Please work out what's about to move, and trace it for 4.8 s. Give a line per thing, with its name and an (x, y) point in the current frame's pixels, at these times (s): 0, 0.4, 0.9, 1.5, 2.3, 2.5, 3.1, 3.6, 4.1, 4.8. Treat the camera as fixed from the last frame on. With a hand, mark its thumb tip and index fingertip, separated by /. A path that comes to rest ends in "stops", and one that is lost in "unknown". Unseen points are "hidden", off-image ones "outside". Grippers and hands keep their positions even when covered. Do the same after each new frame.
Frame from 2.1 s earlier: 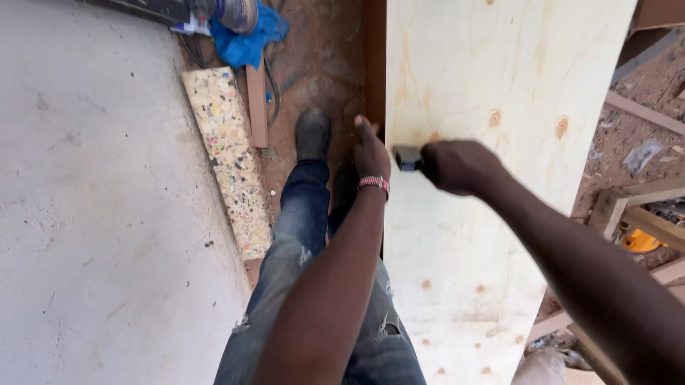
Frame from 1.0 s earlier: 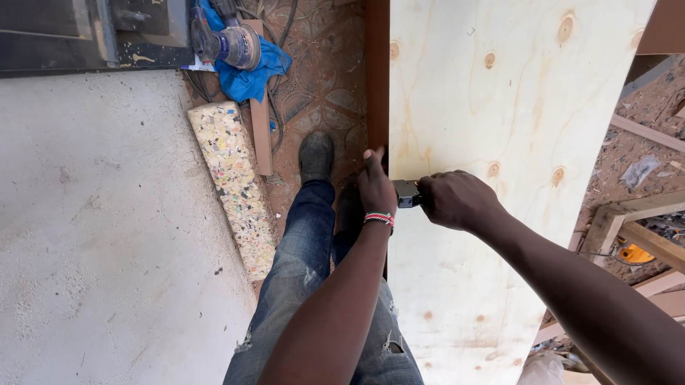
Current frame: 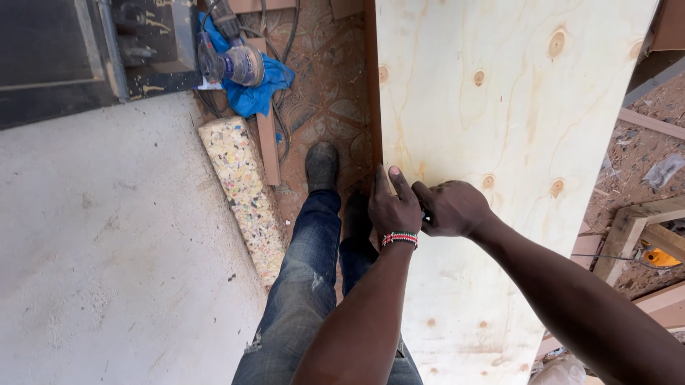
black staple gun with orange grip: (426, 214) (418, 210) (407, 121) (413, 120) (421, 118) (422, 114) (429, 154) (422, 159) (416, 152) (428, 88)
left hand: (393, 169)/(380, 165) (387, 160)/(380, 162) (356, 72)/(379, 76) (401, 50)/(378, 65) (391, 59)/(371, 63) (390, 64)/(368, 63) (375, 107)/(404, 88) outside outside outside
right hand: (420, 220)/(425, 201) (424, 213)/(426, 207) (417, 128)/(427, 127) (416, 125)/(440, 122) (417, 128)/(441, 118) (420, 125)/(438, 116) (424, 175)/(420, 153) (440, 173)/(427, 168) (440, 161)/(426, 159) (434, 96)/(433, 88)

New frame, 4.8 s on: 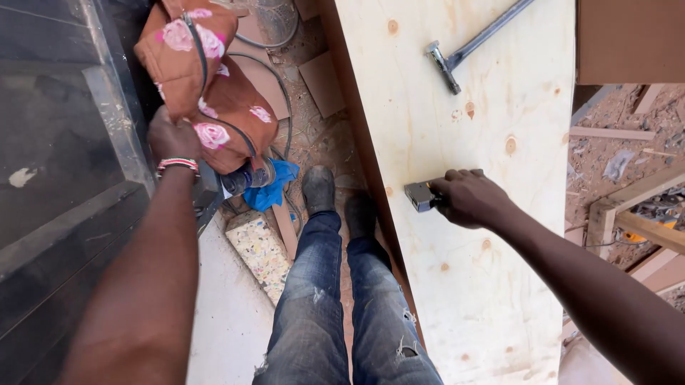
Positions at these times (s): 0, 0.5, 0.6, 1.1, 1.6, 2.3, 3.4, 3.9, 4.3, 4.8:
black staple gun with orange grip: (430, 195) (394, 113) (395, 120) (400, 117) hidden hidden hidden hidden hidden (380, 77)
brown bag with pink flowers: (209, 91) (254, 81) (274, 68) stops
left hand: (181, 121)/(179, 111) (313, 94)/(320, 89) (340, 94)/(345, 93) (367, 60)/(359, 85) (371, 78)/(356, 81) (335, 60)/(360, 69) (312, 39)/(348, 61) (348, 9)/(343, 33) (348, 10)/(340, 31) (338, 7)/(346, 40)
right hand: (437, 203)/(433, 191) (403, 120)/(410, 115) (408, 121)/(416, 118) (410, 121)/(422, 119) (412, 129)/(416, 115) (406, 113)/(412, 115) (386, 46)/(398, 58) (396, 59)/(407, 56) (397, 67)/(405, 60) (384, 78)/(391, 81)

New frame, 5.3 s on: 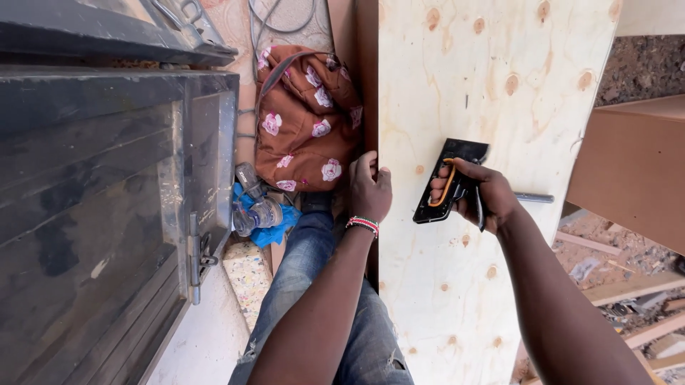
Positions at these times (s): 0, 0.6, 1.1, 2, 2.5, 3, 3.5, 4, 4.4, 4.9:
black staple gun with orange grip: (452, 180) (409, 118) (404, 118) (406, 117) (404, 116) (409, 118) (412, 119) (416, 121) (415, 117) (412, 62)
left hand: (383, 169)/(375, 154) (375, 123)/(378, 111) (384, 97)/(383, 74) (388, 6)/outside (381, 119)/(380, 95) (387, 60)/(378, 95) (375, 62)/(378, 91) (377, 67)/(375, 91) (370, 61)/(374, 90) (357, 74)/(385, 94)
right hand: (455, 161)/(440, 172) (415, 128)/(418, 120) (415, 123)/(419, 123) (427, 112)/(430, 121) (428, 115)/(423, 122) (422, 114)/(427, 120) (413, 119)/(430, 121) (418, 133)/(426, 122) (416, 128)/(425, 120) (425, 69)/(434, 69)

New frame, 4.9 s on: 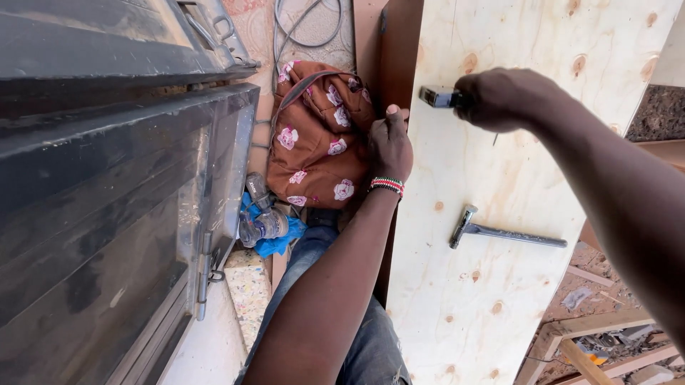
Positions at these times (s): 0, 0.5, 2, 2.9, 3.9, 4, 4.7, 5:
black staple gun with orange grip: (447, 98) (445, 98) (443, 97) (461, 99) (438, 123) (419, 162) (502, 57) (489, 9)
left hand: (391, 105)/(414, 123) (412, 72)/(414, 31) (416, 66)/(419, 77) (428, 35)/(418, 57) (386, 114)/(395, 136) (368, 172)/(376, 188) (451, 20)/outside outside
right hand: (461, 108)/(469, 107) (448, 100)/(468, 109) (450, 110)/(478, 110) (452, 104)/(476, 100) (444, 141)/(440, 129) (420, 179)/(423, 158) (492, 33)/(484, 76) outside/(473, 23)

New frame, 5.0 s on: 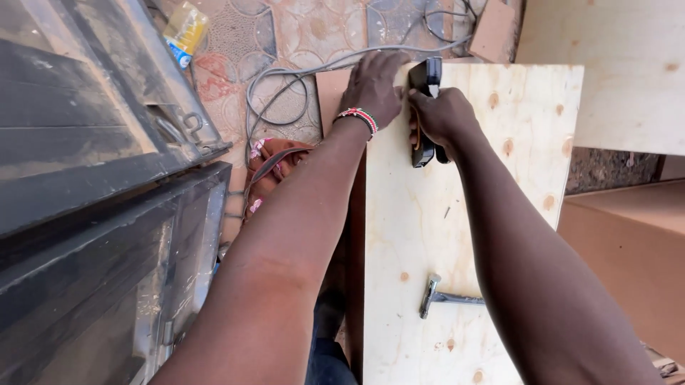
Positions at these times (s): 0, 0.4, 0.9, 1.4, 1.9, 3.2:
black staple gun with orange grip: (425, 107) (418, 99) (420, 97) (419, 94) (421, 92) (425, 86)
left hand: (394, 91)/(410, 60) (405, 88)/(408, 62) (407, 92)/(407, 65) (389, 63)/(389, 59) (361, 62)/(367, 58) (360, 53)/(373, 67)

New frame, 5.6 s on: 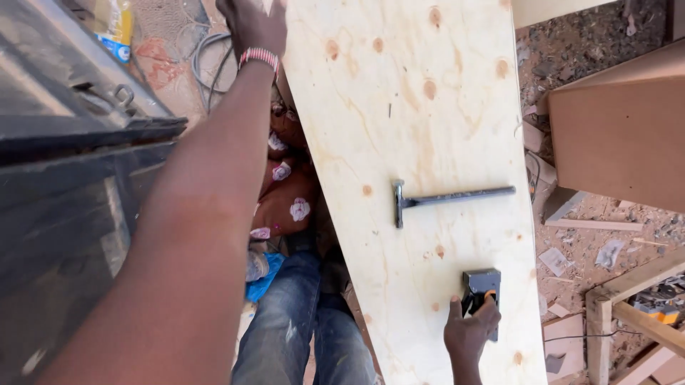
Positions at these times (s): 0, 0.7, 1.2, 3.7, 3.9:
metal hammer: (447, 198) (432, 207) (363, 289) (284, 43) (292, 41)
left hand: (276, 18)/outside (349, 138)/(345, 127) (384, 108)/(385, 103) unknown
right hand: (457, 299)/(491, 296) (445, 217)/(452, 199) (360, 312)/(363, 315) (283, 58)/(291, 93) (280, 55)/(285, 79)

